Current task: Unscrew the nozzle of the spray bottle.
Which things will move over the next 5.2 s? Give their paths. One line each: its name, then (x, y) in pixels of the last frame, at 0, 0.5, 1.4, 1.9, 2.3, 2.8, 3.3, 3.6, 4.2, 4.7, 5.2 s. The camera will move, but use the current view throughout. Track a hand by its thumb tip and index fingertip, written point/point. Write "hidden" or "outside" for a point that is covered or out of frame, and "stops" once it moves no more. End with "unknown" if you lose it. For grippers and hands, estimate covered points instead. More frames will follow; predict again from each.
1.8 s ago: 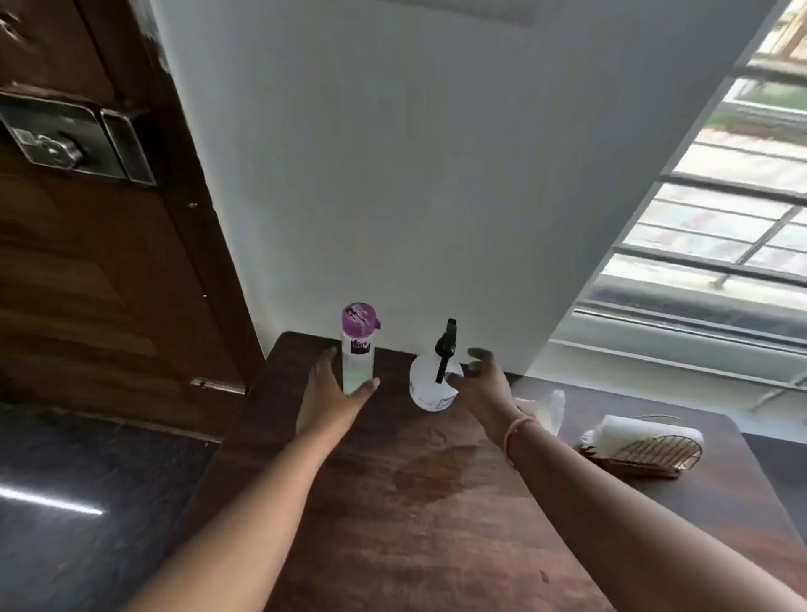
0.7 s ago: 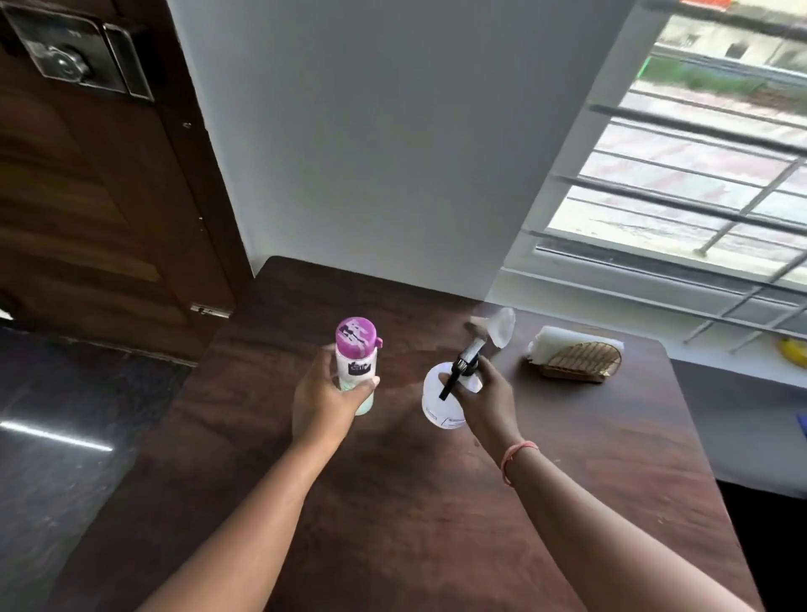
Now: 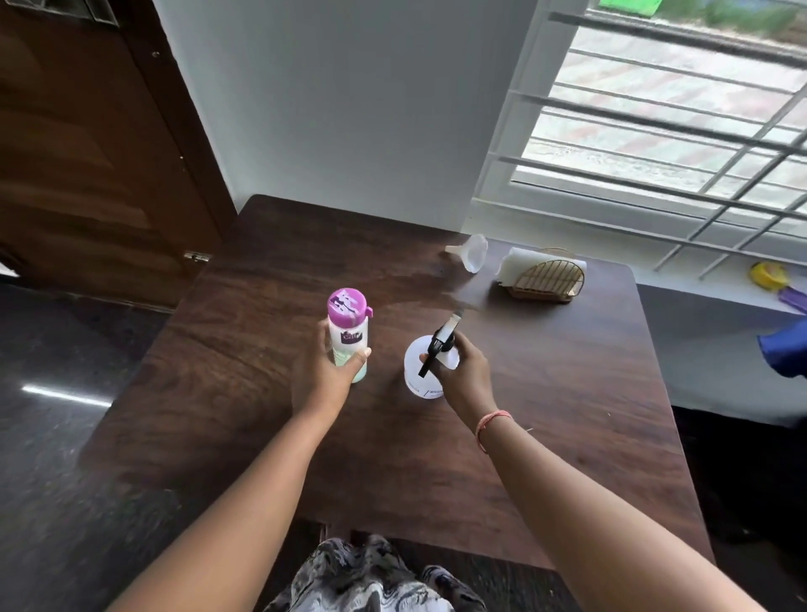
white translucent spray bottle: (427, 367) (433, 385) (453, 366) (468, 351) (485, 354) (484, 336) (475, 337) (464, 336) (470, 368) (456, 346) (458, 347)
black spray nozzle with tube: (440, 342) (442, 355) (464, 334) (541, 287) (547, 282) (560, 274) (546, 265) (545, 263) (507, 261) (460, 274) (516, 192)
left hand: (369, 355)/(341, 327) (433, 416)/(393, 371) (475, 388)/(448, 340) (470, 337)/(451, 327) (479, 324)/(484, 348) (473, 309)/(480, 318) (444, 311)/(479, 343) (448, 323)/(470, 351) (491, 368)/(476, 329) (465, 343)/(446, 318) (467, 342)/(451, 324)
right hand: (423, 357)/(432, 347) (432, 374)/(445, 351) (445, 343)/(462, 334) (517, 296)/(511, 307) (521, 294)/(521, 307) (533, 278)/(525, 291) (524, 270)/(519, 284) (521, 270)/(509, 281) (493, 279)/(489, 289) (455, 291)/(452, 282) (508, 219)/(495, 219)

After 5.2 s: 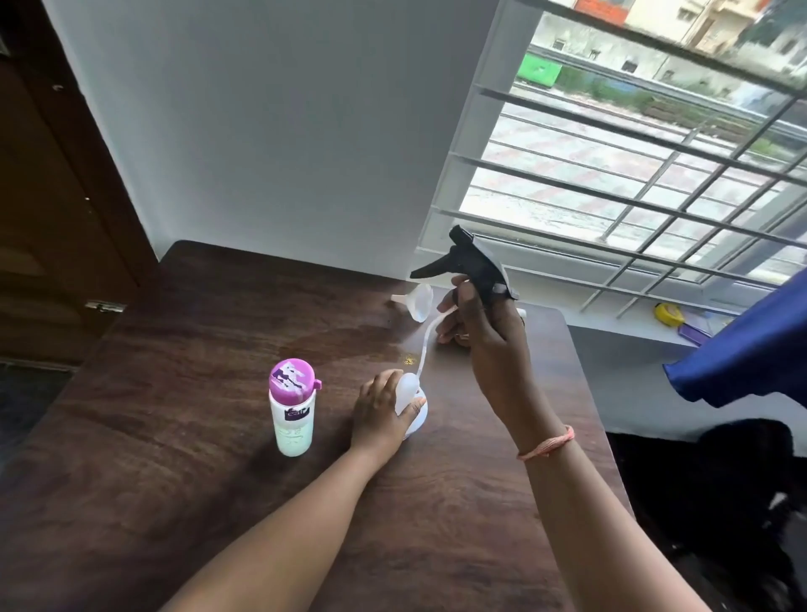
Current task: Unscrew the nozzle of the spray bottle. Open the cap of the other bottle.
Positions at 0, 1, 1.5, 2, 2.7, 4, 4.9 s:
white translucent spray bottle: (410, 403) (410, 402) (408, 402) (408, 395) (401, 382) (400, 437) (380, 450)
black spray nozzle with tube: (472, 262) (617, 361) (523, 422) (518, 429) stops
white plastic funnel: (417, 302) (417, 302) (417, 302) (417, 302) (427, 285) (455, 445) (445, 469)
left hand: (420, 397)/(401, 376) (418, 397)/(401, 376) (417, 396)/(403, 378) (415, 388)/(403, 371) (407, 376)/(394, 361) (410, 431)/(398, 408) (287, 387)/(261, 366)
right hand: (463, 285)/(449, 284) (588, 356)/(576, 359) (498, 411)/(493, 420) (473, 407)/(468, 421) (395, 294)/(406, 305) (458, 451)/(459, 424) (324, 356)/(329, 347)

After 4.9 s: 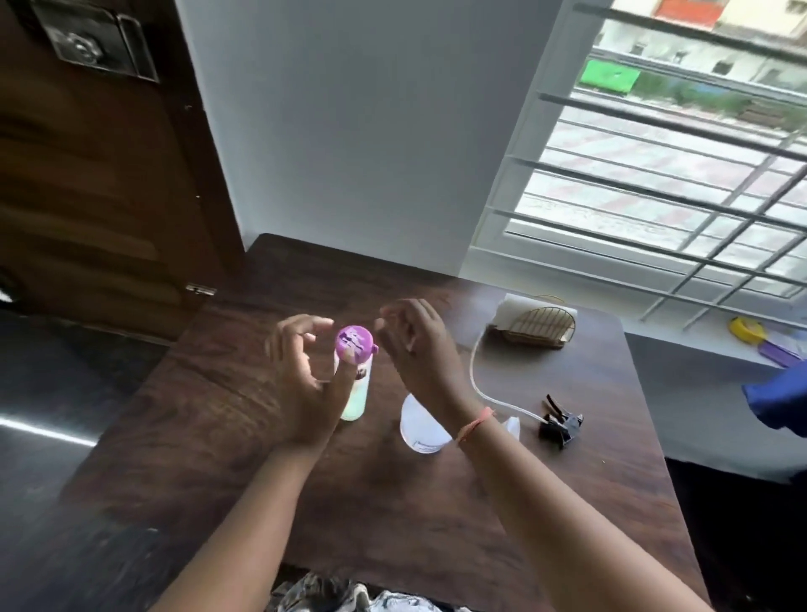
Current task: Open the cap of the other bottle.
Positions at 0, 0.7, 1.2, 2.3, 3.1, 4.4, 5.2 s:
clear bottle with purple label: (356, 386) (348, 378) (349, 383) (351, 382) (353, 378) (356, 377) (376, 314)
pink bottle cap: (354, 343) (350, 342) (348, 345) (355, 341) (359, 340) (404, 355) (403, 365)
left hand: (348, 342)/(328, 325) (373, 367)/(369, 353) (367, 379)/(366, 353) (374, 378)/(377, 357) (374, 376)/(373, 360) (378, 374)/(367, 360) (414, 294)/(393, 274)
right hand: (380, 322)/(383, 315) (337, 361)/(336, 324) (337, 358)/(328, 320) (334, 367)/(331, 308) (378, 340)/(382, 310) (404, 370)/(399, 346) (409, 337)/(400, 297)

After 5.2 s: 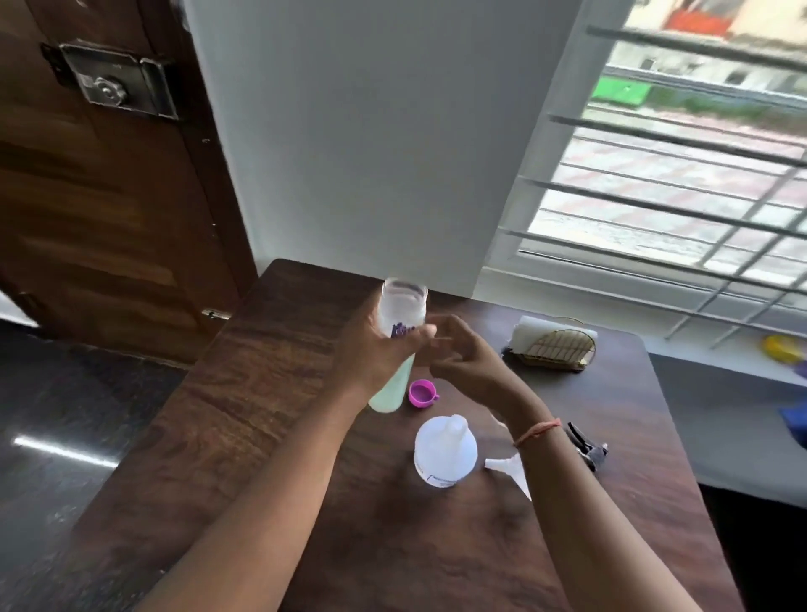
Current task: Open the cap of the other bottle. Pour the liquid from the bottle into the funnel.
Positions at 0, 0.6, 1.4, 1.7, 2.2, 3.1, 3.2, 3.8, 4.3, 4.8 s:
clear bottle with purple label: (396, 346) (664, 419) (669, 496) (679, 477) (568, 453) (546, 477) (548, 475) (546, 462) (548, 463) (550, 469)
white plastic funnel: (513, 471) (513, 471) (541, 463) (539, 386) (460, 388) (460, 406) stops
left hand: (436, 328)/(414, 306) (634, 402)/(620, 394) (556, 439)/(561, 447) (566, 354)/(570, 384) (459, 357)/(472, 387) (449, 358)/(454, 375) (451, 359)/(461, 380) (453, 359)/(465, 396) (453, 358)/(459, 401) (449, 361)/(456, 399)
right hand: (430, 370)/(421, 327) (622, 404)/(666, 391) (624, 478)/(659, 469) (630, 454)/(677, 430) (521, 434)/(546, 404) (502, 468)/(511, 443) (503, 466)/(512, 441) (500, 463)/(507, 434) stops

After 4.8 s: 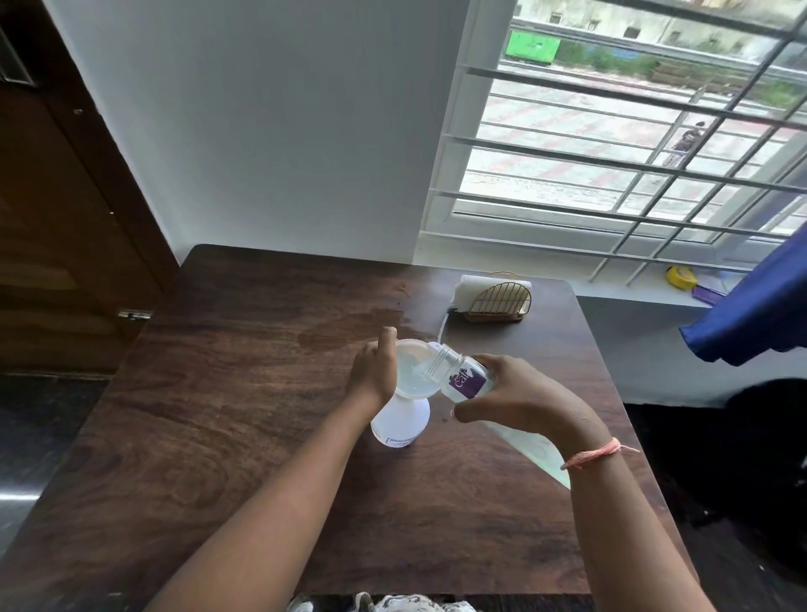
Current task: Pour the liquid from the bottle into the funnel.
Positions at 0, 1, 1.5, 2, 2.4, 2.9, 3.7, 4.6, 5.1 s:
left hand: (390, 326)/(403, 362) (391, 326)/(406, 361) (388, 326)/(406, 360) (387, 319)/(412, 347) (388, 317)/(413, 342) (387, 323)/(408, 349) (387, 322)/(406, 352) stops

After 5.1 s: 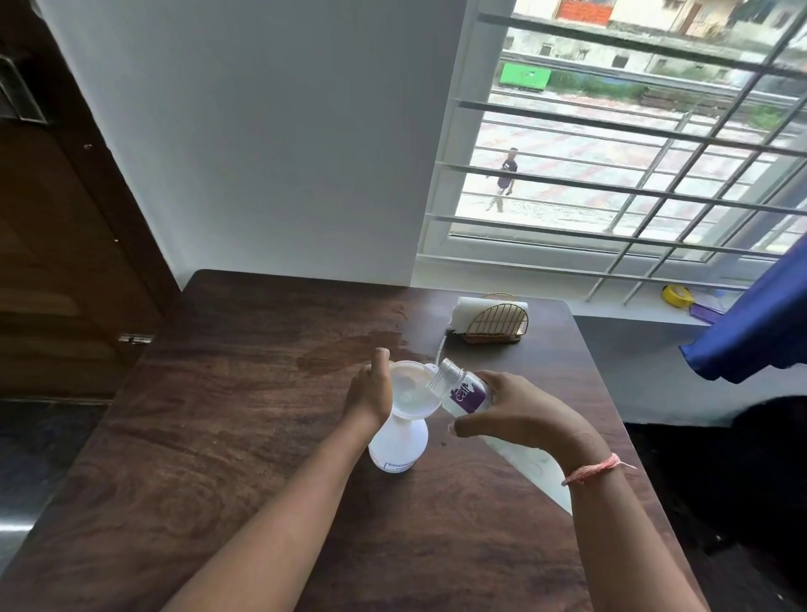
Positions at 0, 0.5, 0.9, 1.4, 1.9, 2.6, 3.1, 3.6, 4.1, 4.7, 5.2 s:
left hand: (382, 347)/(399, 379) (385, 341)/(409, 368) (382, 339)/(404, 365) (382, 343)/(403, 365) (383, 344)/(404, 369) (383, 343)/(403, 376) (382, 341)/(401, 361) stops

